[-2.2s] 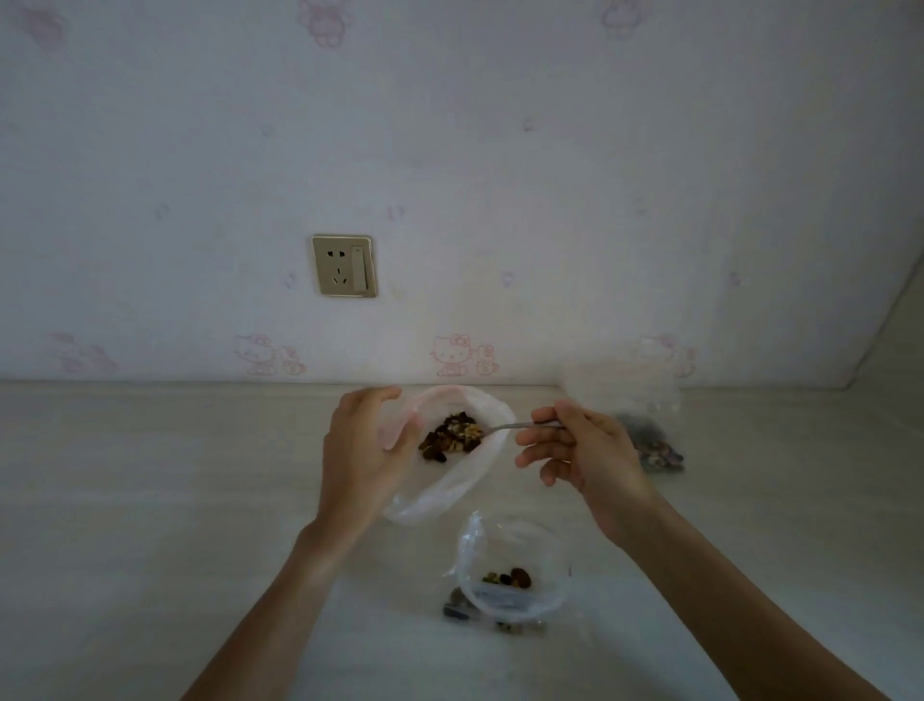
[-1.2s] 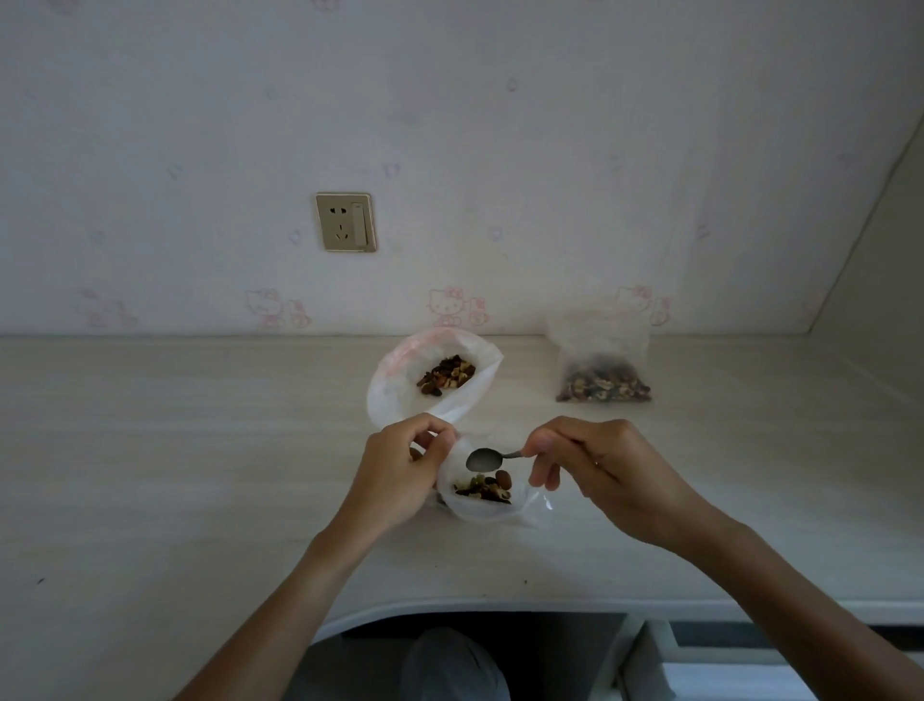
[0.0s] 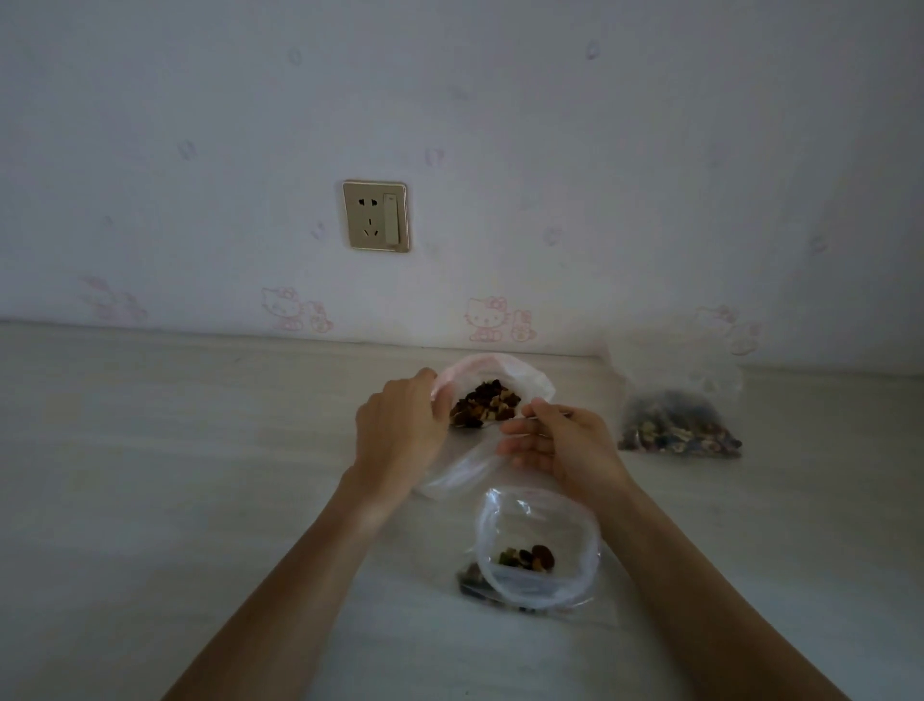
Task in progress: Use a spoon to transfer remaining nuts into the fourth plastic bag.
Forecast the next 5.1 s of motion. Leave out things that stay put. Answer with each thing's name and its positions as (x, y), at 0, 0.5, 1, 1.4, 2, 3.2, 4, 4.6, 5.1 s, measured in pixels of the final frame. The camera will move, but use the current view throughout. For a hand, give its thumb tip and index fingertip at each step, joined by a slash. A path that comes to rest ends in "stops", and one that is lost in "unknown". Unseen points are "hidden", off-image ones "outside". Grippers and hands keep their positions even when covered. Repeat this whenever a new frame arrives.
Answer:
metal spoon: (510, 421) (515, 412) (521, 412) (530, 400) (599, 484) (580, 446) (517, 423) (520, 421) (521, 412)
left hand: (446, 381)/(430, 397) (453, 380)/(450, 396) (445, 377)/(443, 389) (451, 384)/(441, 372) (505, 467)/(483, 476) (461, 454)/(463, 467) (436, 437)/(435, 405) (441, 443)/(442, 413) (435, 443)/(445, 408)
right hand: (530, 400)/(515, 419) (533, 407)/(518, 411) (555, 398)/(531, 409) (579, 386)/(547, 399) (676, 451)/(640, 477) (643, 417)/(609, 441) (540, 407)/(521, 423) (541, 410)/(525, 419) (543, 404)/(524, 410)

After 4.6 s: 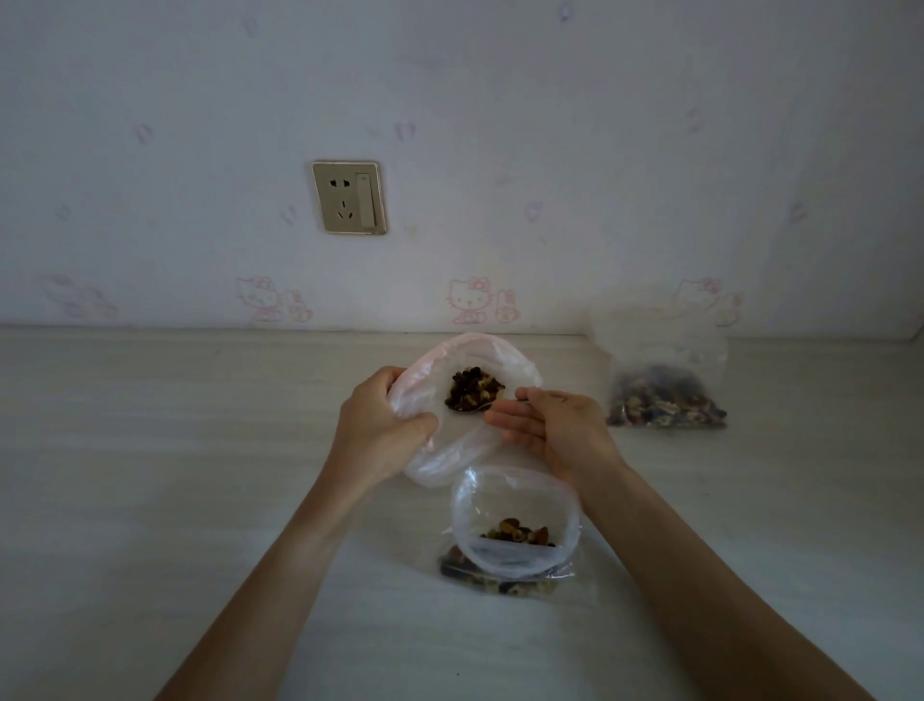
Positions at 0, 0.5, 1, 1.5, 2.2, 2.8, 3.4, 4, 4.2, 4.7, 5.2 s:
metal spoon: (505, 402) (506, 393) (505, 400) (516, 378) (587, 486) (545, 521) (542, 394) (503, 405) (510, 401) (507, 400) (514, 399)
white and pink plastic bag of nuts: (462, 405) (461, 406) (453, 402) (443, 402) (443, 402) (443, 402) (443, 402) (461, 402) (462, 406) (459, 405) (453, 402)
left hand: (426, 428)/(425, 398) (420, 428)/(428, 392) (406, 406)/(401, 373) (422, 390)/(402, 356) (479, 466)/(483, 478) (468, 462)/(475, 478) (401, 395)/(376, 382) (435, 403)/(415, 397) (445, 415)/(427, 402) (441, 413)/(428, 397) (421, 392)/(412, 375)
right hand: (526, 390)/(511, 400) (528, 384)/(509, 391) (543, 381)/(518, 396) (561, 361)/(530, 373) (659, 452)/(619, 474) (613, 504)/(568, 511) (603, 360)/(570, 387) (528, 379)/(511, 401) (537, 380)/(519, 399) (526, 386)/(508, 393) (555, 379)/(528, 396)

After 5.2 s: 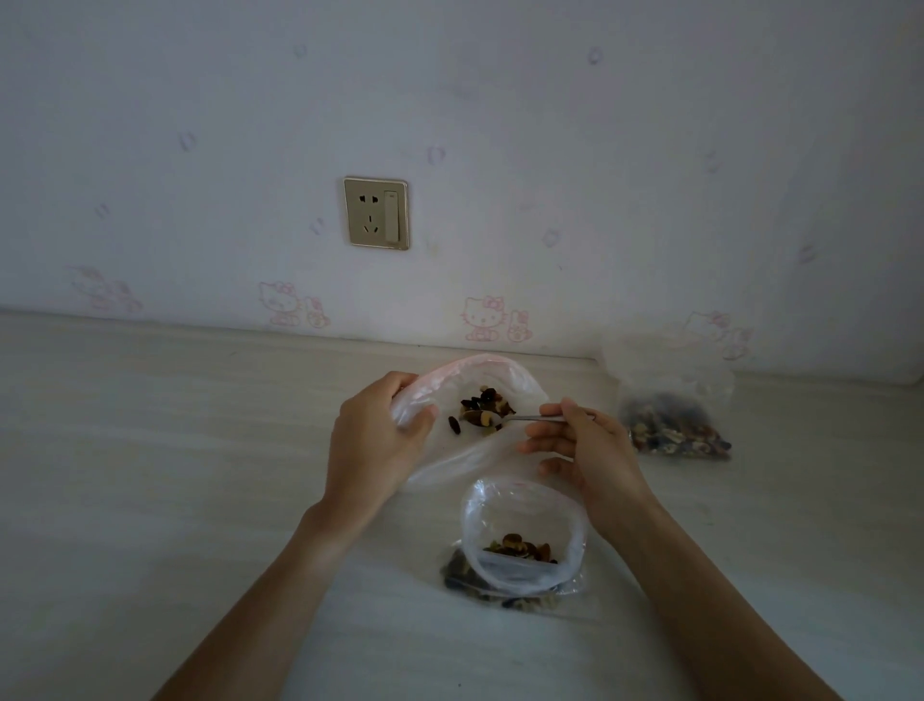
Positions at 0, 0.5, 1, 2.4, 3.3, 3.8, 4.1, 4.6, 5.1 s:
metal spoon: (524, 418) (566, 414) (597, 510) (509, 412) (516, 413) (520, 413) (534, 415) (585, 443) (597, 544)
left hand: (434, 404)/(426, 388) (450, 395)/(438, 368) (499, 479)/(493, 492) (459, 387)/(427, 374) (452, 379)/(438, 400) (450, 367)/(442, 387) (459, 363)/(455, 360) (468, 394)/(467, 382) (492, 483)/(496, 491)
right hand: (565, 401)/(538, 416) (636, 390)/(601, 408) (649, 479)/(619, 502) (534, 381)/(511, 405) (538, 401)/(523, 407) (552, 400)/(529, 410) (578, 401)/(550, 413) (662, 417)/(621, 438) (647, 549)/(625, 562)

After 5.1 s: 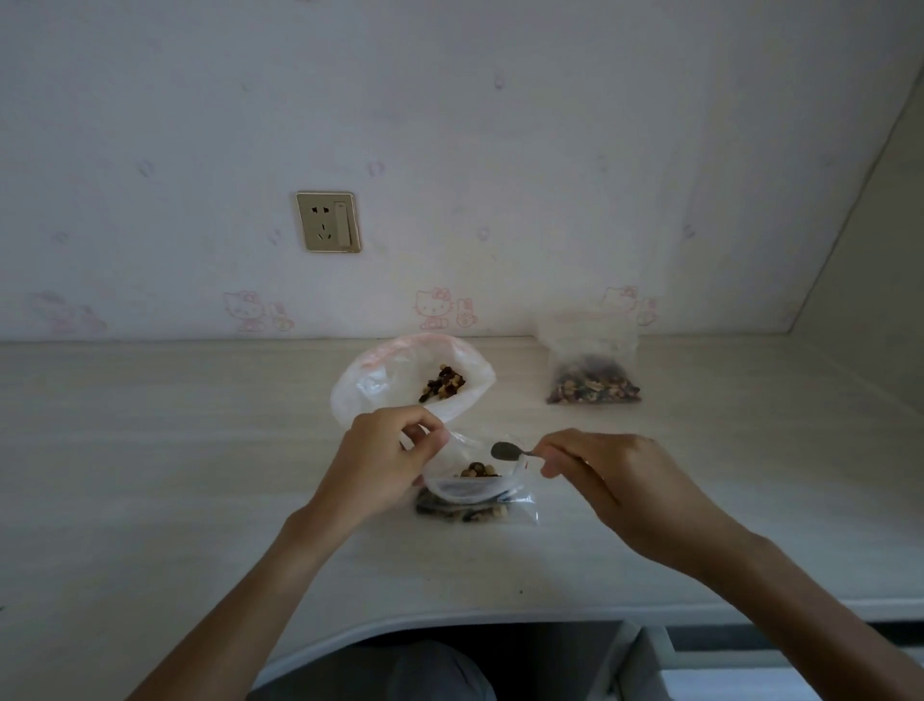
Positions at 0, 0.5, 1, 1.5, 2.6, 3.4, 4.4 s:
metal spoon: (520, 452) (532, 422) (480, 364) (473, 371) (479, 380) (490, 384) (524, 407)
white and pink plastic bag of nuts: (414, 380) (414, 380) (414, 380) (427, 380) (438, 382) (440, 391) (433, 387)
left hand: (445, 430)/(448, 436) (438, 422)/(438, 429) (408, 378)/(353, 338) (421, 377)/(394, 385) (409, 360)/(413, 383) (423, 374)/(420, 382) (447, 418)/(434, 433)
right hand: (552, 446)/(543, 466) (581, 392)/(555, 413) (510, 342)/(494, 360) (488, 355)/(489, 373) (501, 358)/(491, 378) (523, 365)/(503, 380) (581, 380)/(553, 401)

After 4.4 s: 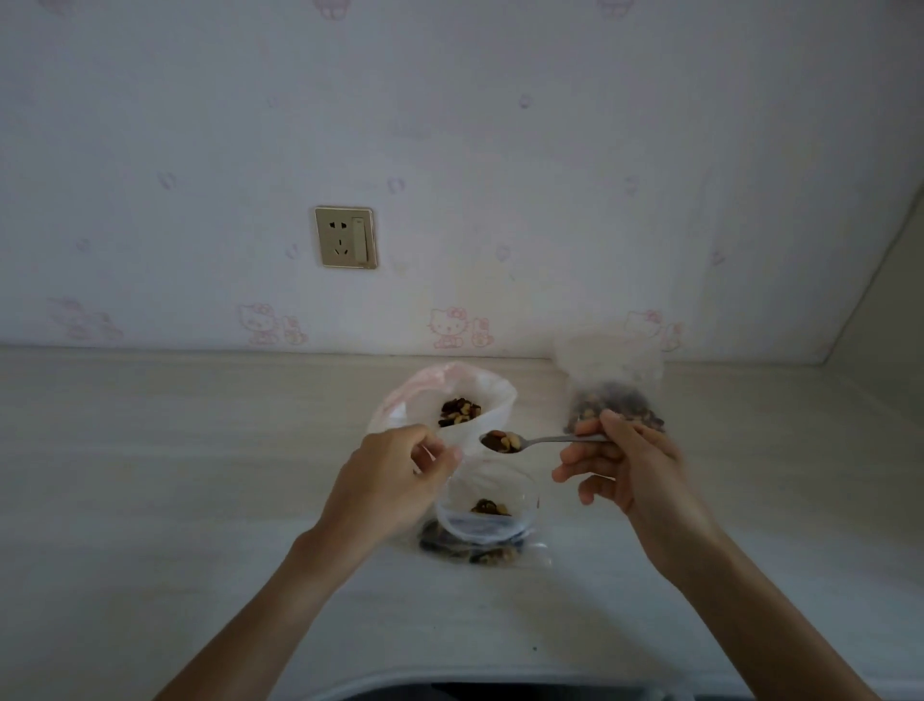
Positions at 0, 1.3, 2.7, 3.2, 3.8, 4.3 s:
metal spoon: (541, 439) (526, 397) (496, 415) (500, 413) (513, 402) (540, 451)
left hand: (459, 448)/(445, 463) (431, 403)/(408, 366) (442, 389)/(428, 424) (438, 390)/(424, 415) (441, 391)/(420, 365) (451, 436)/(447, 452)
right hand: (604, 414)/(573, 435) (571, 373)/(545, 393) (513, 400)/(505, 409) (525, 400)/(513, 408) (537, 386)/(524, 398) (578, 424)/(559, 444)

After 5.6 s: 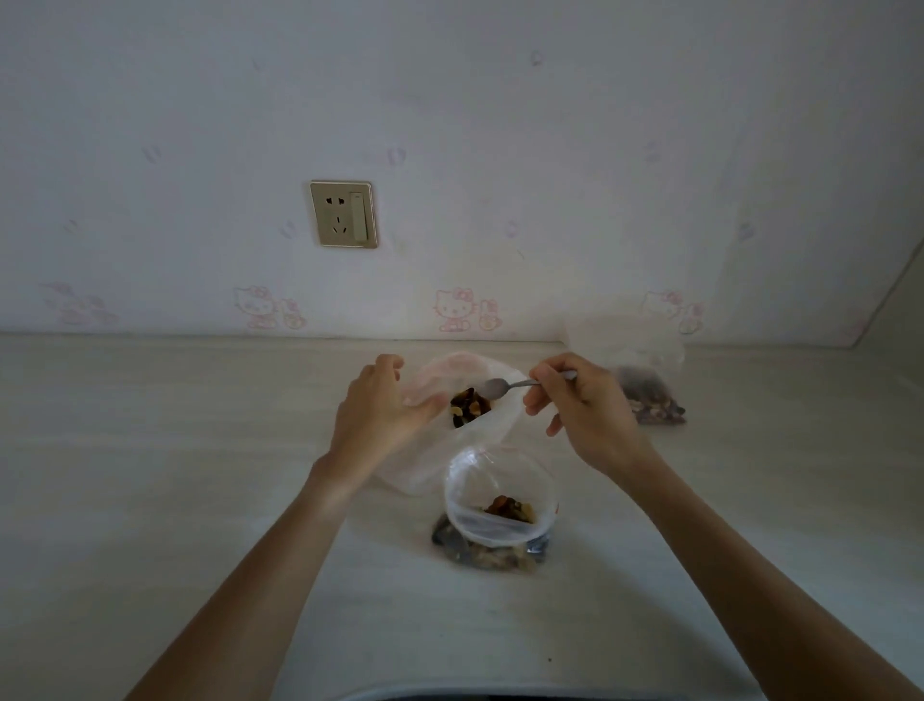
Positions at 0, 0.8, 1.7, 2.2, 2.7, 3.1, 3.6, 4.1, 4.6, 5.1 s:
metal spoon: (520, 384) (515, 398) (514, 406) (514, 397) (534, 398) (550, 412) (545, 475) (550, 404) (507, 389) (503, 398)
left hand: (448, 397)/(401, 362) (461, 408)/(447, 410) (455, 417)/(450, 397) (450, 374)/(427, 352) (445, 400)/(444, 395) (478, 457)/(477, 468) (468, 449)/(474, 466) (427, 403)/(428, 423) (460, 386)/(425, 358) (431, 391)/(426, 407)
right hand: (544, 368)/(534, 382) (538, 384)/(525, 398) (553, 394)/(532, 403) (556, 385)/(535, 396) (581, 385)/(556, 396) (611, 394)/(584, 408) (597, 467)/(574, 487) (598, 382)/(572, 401) (534, 366)/(520, 386) (531, 385)/(515, 400)

